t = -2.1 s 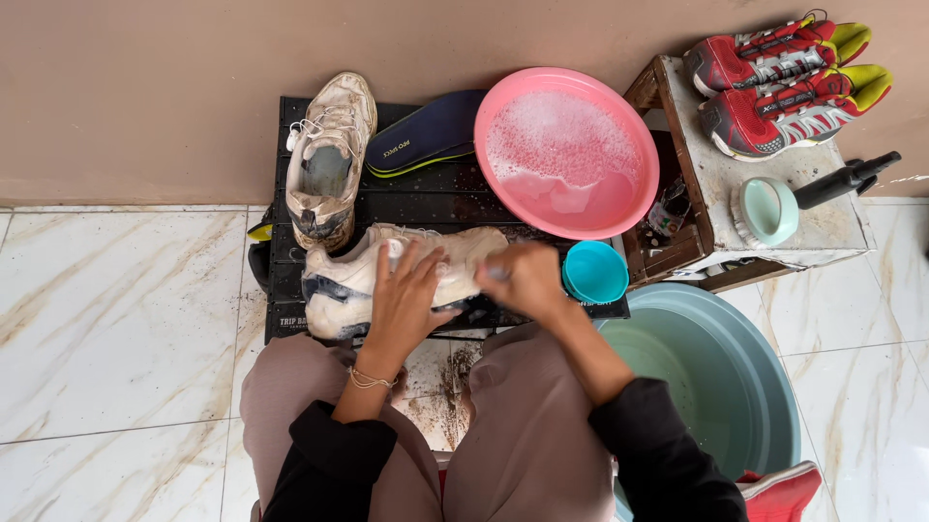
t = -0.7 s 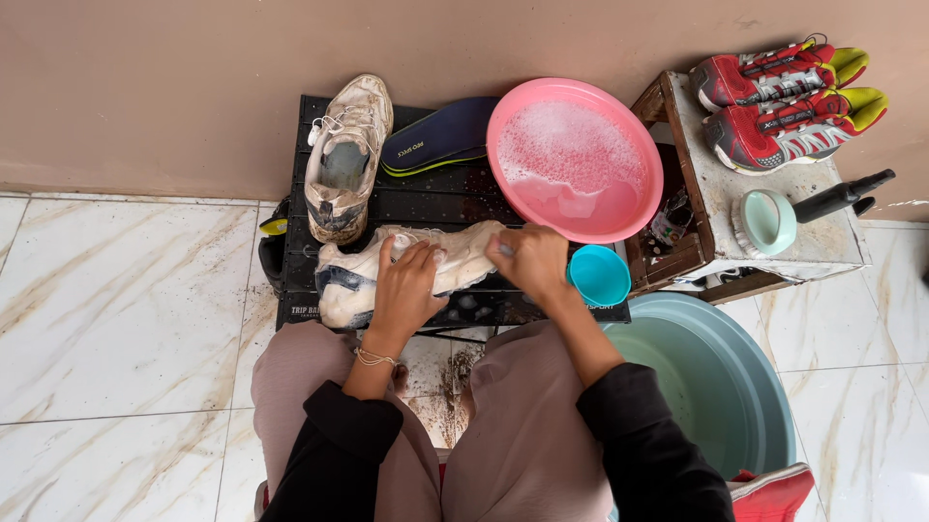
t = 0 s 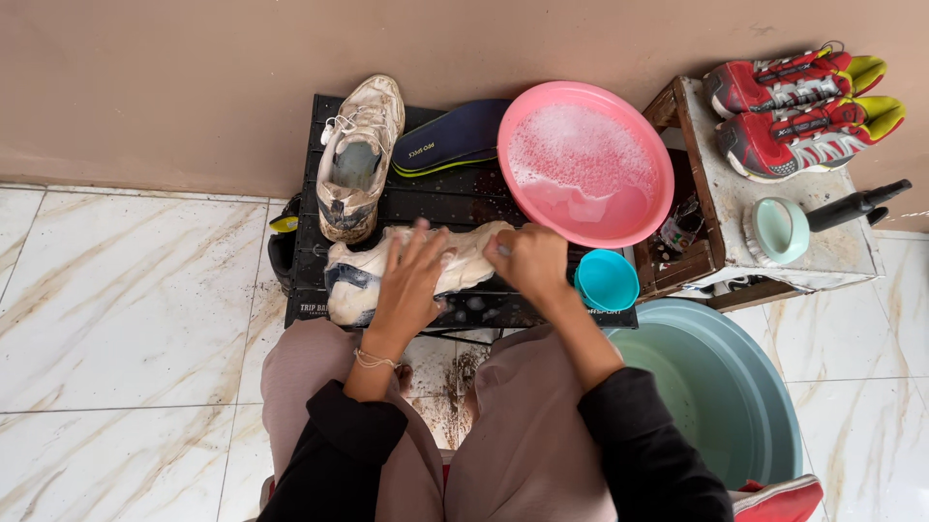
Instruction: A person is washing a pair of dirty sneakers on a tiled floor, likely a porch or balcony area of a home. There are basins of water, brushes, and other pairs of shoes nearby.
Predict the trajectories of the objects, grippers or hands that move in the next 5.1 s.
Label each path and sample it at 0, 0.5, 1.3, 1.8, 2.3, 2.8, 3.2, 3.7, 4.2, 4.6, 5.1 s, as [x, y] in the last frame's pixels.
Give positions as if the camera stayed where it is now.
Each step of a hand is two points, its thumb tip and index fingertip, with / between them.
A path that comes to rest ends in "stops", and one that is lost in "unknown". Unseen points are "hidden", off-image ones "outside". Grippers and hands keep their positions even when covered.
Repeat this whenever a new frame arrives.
pale blue scrub brush: [502, 249] [490, 267] [471, 296] [514, 250] [505, 255] [479, 280] [500, 275] [552, 247] [536, 239] [538, 247] [521, 287]
left hand: [444, 300]/[454, 255] [423, 300]/[436, 253] [434, 304]/[448, 260] [433, 309]/[450, 264] [436, 303]/[449, 262] [435, 304]/[447, 261] [435, 309]/[446, 266] [425, 312]/[438, 262] [464, 306]/[464, 271] [461, 308]/[463, 282] [462, 295]/[466, 280]
right hand: [493, 241]/[505, 251] [421, 298]/[446, 309] [453, 291]/[469, 295] [499, 241]/[512, 256] [491, 246]/[507, 256] [458, 279]/[475, 287] [480, 266]/[508, 285] [540, 225]/[553, 246] [515, 237]/[535, 247] [513, 249]/[530, 252] [494, 284]/[518, 291]

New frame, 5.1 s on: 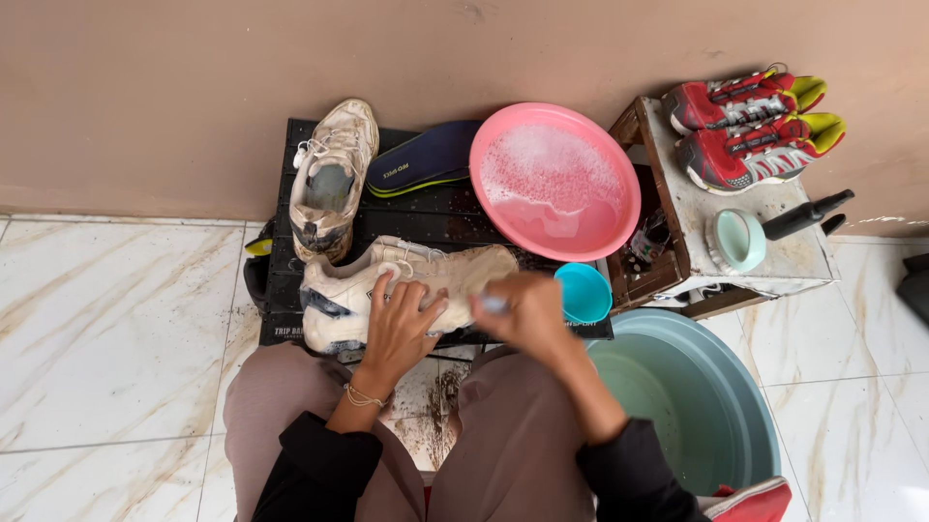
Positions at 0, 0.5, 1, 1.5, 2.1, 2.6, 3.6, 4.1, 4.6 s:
white sneaker with navy heel stripe: [404, 293] [375, 281] [357, 284] [359, 275] [357, 283] [388, 287] [414, 291] stops
pale blue scrub brush: [493, 303] [512, 302] [509, 274] [466, 327] [500, 286] [578, 292] [515, 259] [501, 289] [504, 260]
left hand: [438, 313]/[441, 298] [416, 305]/[426, 298] [404, 308]/[413, 305] [401, 300]/[412, 296] [395, 303]/[406, 300] [431, 301]/[441, 303] [453, 316]/[462, 289] stops
right hand: [467, 301]/[490, 307] [477, 301]/[500, 302] [494, 259]/[509, 285] [436, 330]/[468, 344] [469, 279]/[489, 287] [560, 278]/[570, 274] [497, 261]/[515, 261] [479, 291]/[499, 303] [483, 268]/[501, 261]

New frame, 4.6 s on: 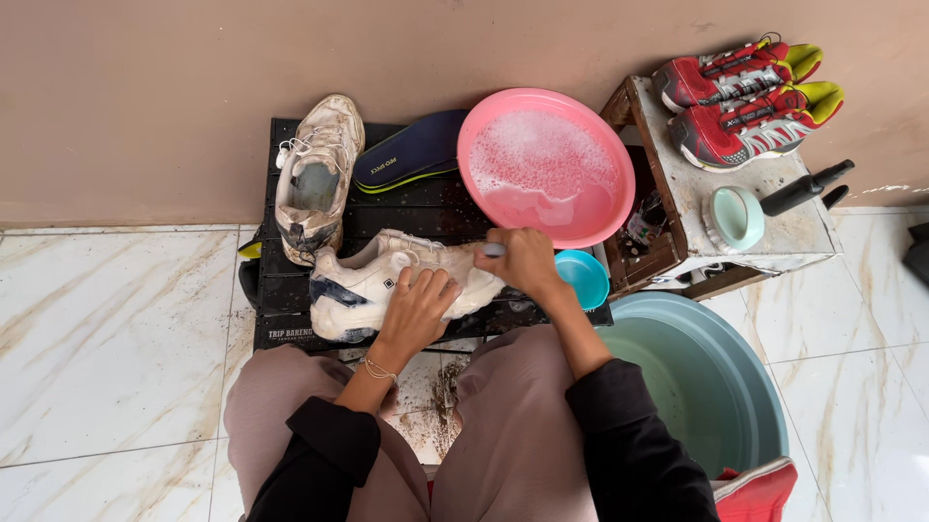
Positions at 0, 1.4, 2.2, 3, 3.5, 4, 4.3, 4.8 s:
pale blue scrub brush: [493, 251] [495, 254] [479, 282] [503, 278] stops
small teal cup: [581, 280] [581, 280] [581, 280] [573, 275] [573, 284] [519, 241] [517, 225] [559, 245]
left hand: [446, 309]/[453, 287] [447, 297]/[450, 288] [444, 293]/[444, 286] [451, 295]/[442, 263] [454, 294]/[456, 258] [457, 293]/[462, 254] [458, 291]/[460, 253] [459, 295]/[452, 257]
right hand: [474, 259]/[492, 252] [484, 261]/[499, 249] [454, 287]/[470, 278] [559, 296]/[567, 274] [559, 312]/[574, 313] [516, 283]/[528, 282] [517, 266]/[528, 266] [547, 285]/[568, 284]

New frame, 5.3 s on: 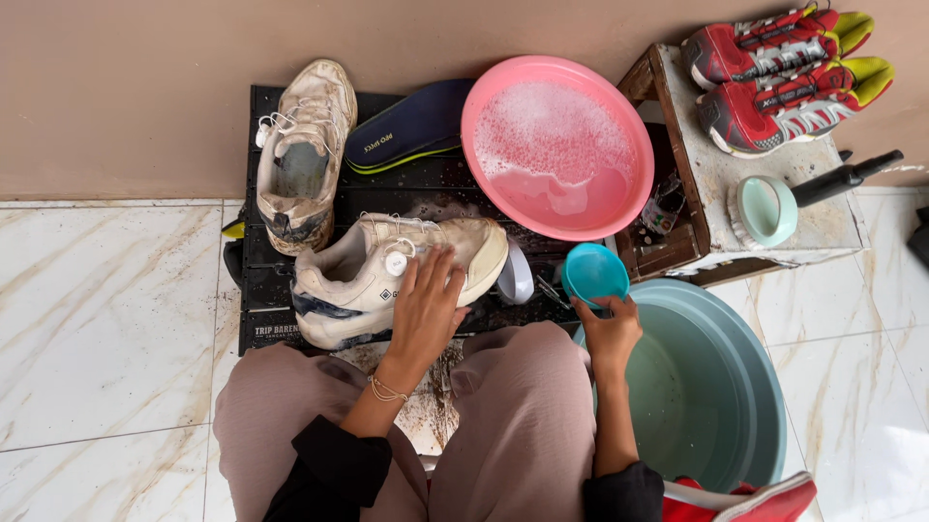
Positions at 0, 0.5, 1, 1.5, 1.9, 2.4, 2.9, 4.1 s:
white sneaker with navy heel stripe: [398, 274] [402, 282] [407, 290] [406, 288] [403, 284] [409, 285] stops
pale blue scrub brush: [515, 273] [517, 268] [568, 189] [531, 221] [462, 278] [473, 260] [484, 252] [571, 272]
left hand: [465, 308]/[461, 269] [460, 304]/[459, 282] [473, 318]/[471, 275] [470, 298]/[446, 234] [452, 298]/[445, 232] [461, 300]/[449, 235] [462, 304]/[450, 234] [484, 278]/[482, 221]
right hand: [577, 302]/[593, 309] [515, 269]/[524, 250] [554, 169]/[565, 163] [518, 210]/[528, 203] [443, 285]/[458, 280] [472, 277]/[474, 256] [477, 261]/[487, 242] [546, 255]/[551, 257]

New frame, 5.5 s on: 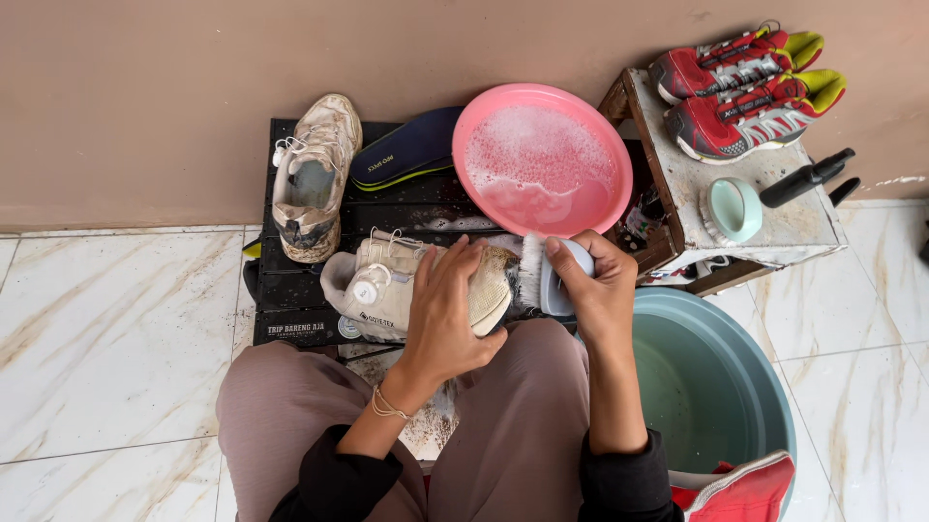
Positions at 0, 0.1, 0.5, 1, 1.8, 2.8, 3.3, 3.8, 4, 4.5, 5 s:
white sneaker with navy heel stripe: [414, 287] [414, 289] [442, 249] [416, 229] [416, 237] [428, 243] stops
pale blue scrub brush: [555, 274] [553, 276] [567, 278] [446, 309] [465, 285] [448, 311] [433, 341] [442, 306] [455, 320] [444, 326] [444, 334]
left hand: [501, 324]/[483, 256] [502, 323]/[482, 251] [500, 310]/[504, 249] [402, 307]/[426, 271] [409, 305]/[431, 296] [419, 323]/[432, 289] [419, 323]/[430, 292] [415, 328]/[432, 297] stops
right hand: [551, 242]/[560, 266] [543, 246]/[555, 267] [566, 247]/[573, 270] [420, 310]/[440, 322] [443, 279]/[460, 291] [439, 311]/[455, 306] [413, 346]/[432, 343] [429, 310]/[447, 310] [444, 324]/[459, 318] [427, 329]/[445, 336] [415, 353]/[432, 347]

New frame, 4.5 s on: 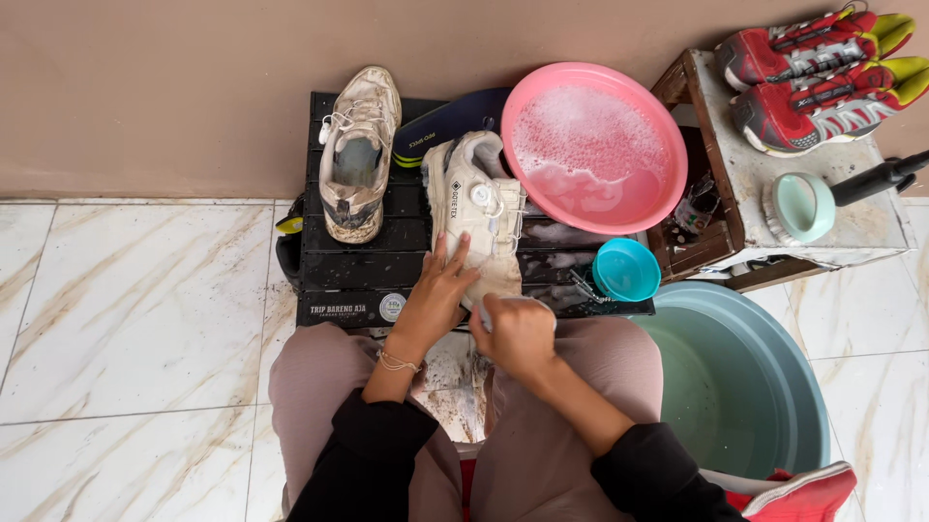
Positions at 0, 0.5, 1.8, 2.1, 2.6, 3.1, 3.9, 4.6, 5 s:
white sneaker with navy heel stripe: [476, 220] [476, 223] [479, 218] [478, 218] [471, 219] [469, 219] [455, 231] [454, 227] [455, 223]
pale blue scrub brush: [491, 312] [490, 320] [504, 289] [491, 310] [522, 295] [494, 310] [497, 292] [487, 275] [471, 295]
left hand: [458, 308]/[477, 277] [453, 307]/[475, 277] [449, 302]/[471, 272] [449, 300]/[471, 271] [451, 308]/[470, 275] [447, 306]/[466, 275] [488, 326]/[456, 295] [484, 325]/[455, 293] [483, 318]/[454, 292]
right hand: [474, 314]/[492, 321] [460, 337]/[477, 332] [466, 309]/[480, 304] [458, 330]/[469, 320] [488, 296]/[501, 293] [481, 318]/[494, 310] [485, 295]/[499, 288] [478, 286]/[488, 281] [459, 305]/[477, 303]

